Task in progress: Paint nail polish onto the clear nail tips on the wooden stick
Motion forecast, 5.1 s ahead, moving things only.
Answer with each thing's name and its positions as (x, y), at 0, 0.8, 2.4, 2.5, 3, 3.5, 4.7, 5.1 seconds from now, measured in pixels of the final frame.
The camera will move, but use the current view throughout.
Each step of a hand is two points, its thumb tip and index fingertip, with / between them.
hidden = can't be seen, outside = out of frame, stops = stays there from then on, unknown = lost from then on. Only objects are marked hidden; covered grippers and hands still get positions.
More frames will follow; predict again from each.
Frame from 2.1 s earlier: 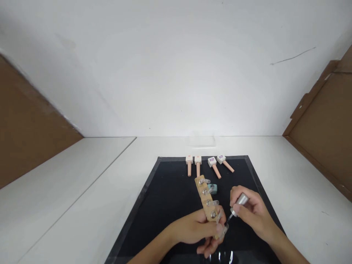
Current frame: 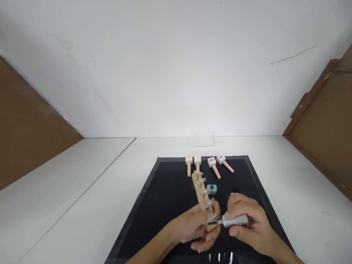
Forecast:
wooden stick with clear nail tips: (203, 201) (202, 203) (195, 208) (195, 208) (198, 204) (196, 204) (204, 209) (205, 209)
silver nail polish brush cap: (233, 221) (240, 210) (228, 188) (229, 190) (234, 189) (232, 190) (221, 187) (218, 186)
left hand: (215, 213)/(213, 218) (213, 215)/(211, 220) (216, 208)/(219, 218) (216, 209)/(220, 215) (209, 208)/(205, 205) (210, 207)/(207, 206) (214, 220)/(209, 213) (215, 219)/(211, 213)
right hand: (231, 233)/(222, 224) (233, 212)/(231, 214) (219, 213)/(222, 192) (219, 211)/(223, 194) (223, 209)/(226, 193) (221, 215)/(224, 197) (219, 188)/(214, 186) (215, 188)/(210, 184)

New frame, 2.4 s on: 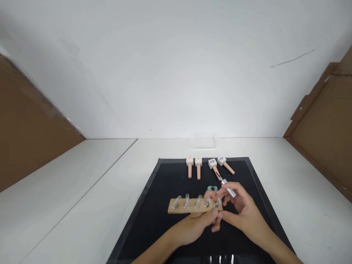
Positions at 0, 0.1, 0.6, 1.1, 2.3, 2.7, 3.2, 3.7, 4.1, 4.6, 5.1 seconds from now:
wooden stick with clear nail tips: (195, 206) (195, 206) (198, 202) (196, 203) (204, 208) stops
silver nail polish brush cap: (227, 188) (228, 189) (233, 189) (231, 189) (221, 186) (218, 186) (223, 180) stops
left hand: (216, 207)/(219, 217) (216, 207)/(219, 214) (209, 206)/(205, 203) (210, 205)/(207, 205) (213, 218)/(209, 212) (214, 217)/(210, 211) stops
right hand: (218, 211)/(222, 191) (218, 209)/(222, 192) (222, 207)/(225, 192) (221, 213)/(223, 196) (219, 188)/(214, 186) (214, 188)/(210, 184) (219, 182)/(215, 181) (221, 180)/(217, 179) stops

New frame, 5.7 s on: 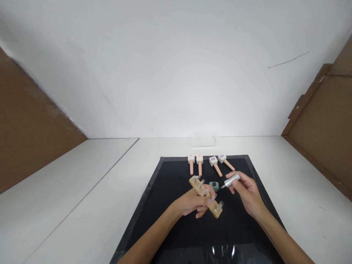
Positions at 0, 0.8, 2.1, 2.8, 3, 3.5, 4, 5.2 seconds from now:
wooden stick with clear nail tips: (206, 197) (206, 201) (208, 205) stops
silver nail polish brush cap: (231, 180) (226, 194) (228, 196) (227, 198) (230, 193) (229, 194) (228, 195) (227, 197)
left hand: (214, 203)/(210, 200) (212, 211)/(211, 207) (214, 214)/(213, 212) (216, 218)/(214, 213) stops
right hand: (232, 179)/(224, 179) (228, 194)/(220, 195) (230, 196)/(222, 198) (225, 196)/(222, 202) (230, 191)/(225, 197) (228, 192)/(224, 197) (226, 194)/(223, 198) (225, 194)/(223, 198)

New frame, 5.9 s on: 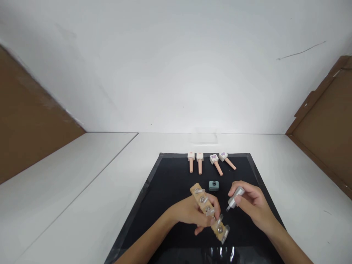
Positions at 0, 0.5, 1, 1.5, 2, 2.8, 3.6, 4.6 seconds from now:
silver nail polish brush cap: (235, 198) (240, 193) (244, 195) (240, 197) (234, 204) (241, 196) (238, 203) (240, 200)
left hand: (218, 226)/(214, 219) (216, 227)/(214, 219) (213, 222)/(212, 215) (216, 218)/(213, 211) (217, 219)/(215, 212) (215, 220)/(214, 214) (218, 222)/(216, 217) (216, 223)/(214, 217)
right hand: (232, 195)/(229, 201) (241, 188)/(234, 192) (248, 195)/(244, 202) (239, 200)/(232, 199) (233, 207)/(227, 207) (241, 200)/(234, 199) (238, 206)/(233, 209) (239, 203)/(234, 207)

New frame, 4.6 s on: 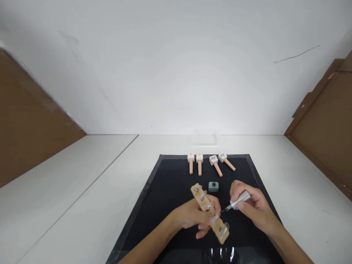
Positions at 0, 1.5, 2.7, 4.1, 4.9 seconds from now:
wooden stick with clear nail tips: (210, 213) (209, 212) (208, 213) (203, 190) (204, 192)
silver nail polish brush cap: (239, 201) (234, 204) (232, 207) (231, 182) (231, 182)
left hand: (216, 224)/(213, 218) (211, 225)/(211, 216) (211, 225)/(212, 217) (214, 193)/(212, 190) (209, 186)/(203, 190)
right hand: (238, 204)/(233, 208) (233, 207)/(228, 210) (233, 211)/(225, 212) (222, 201)/(224, 179) (225, 204)/(228, 182)

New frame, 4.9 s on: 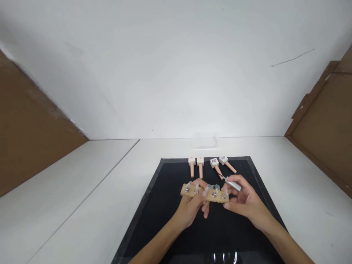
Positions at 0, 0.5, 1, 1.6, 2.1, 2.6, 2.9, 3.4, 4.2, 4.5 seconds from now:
wooden stick with clear nail tips: (205, 194) (210, 199) (216, 207) (217, 210) (217, 211) (214, 212) (216, 213) stops
silver nail polish brush cap: (232, 183) (249, 181) (236, 202) (235, 201) (235, 198) (246, 195) (239, 200) (235, 202) stops
left hand: (210, 188)/(204, 192) (212, 195)/(207, 199) (221, 209)/(214, 208) (221, 212)/(216, 211) (221, 214)/(216, 212) (217, 213)/(211, 211) (221, 214)/(214, 212) stops
right hand: (225, 205)/(228, 183) (251, 182)/(241, 180) (239, 205)/(228, 205) (234, 202)/(228, 204) (233, 197)/(227, 200) (248, 194)/(245, 205) (236, 202)/(235, 203) (231, 206)/(228, 210) (230, 203)/(229, 208) (230, 200)/(229, 205)

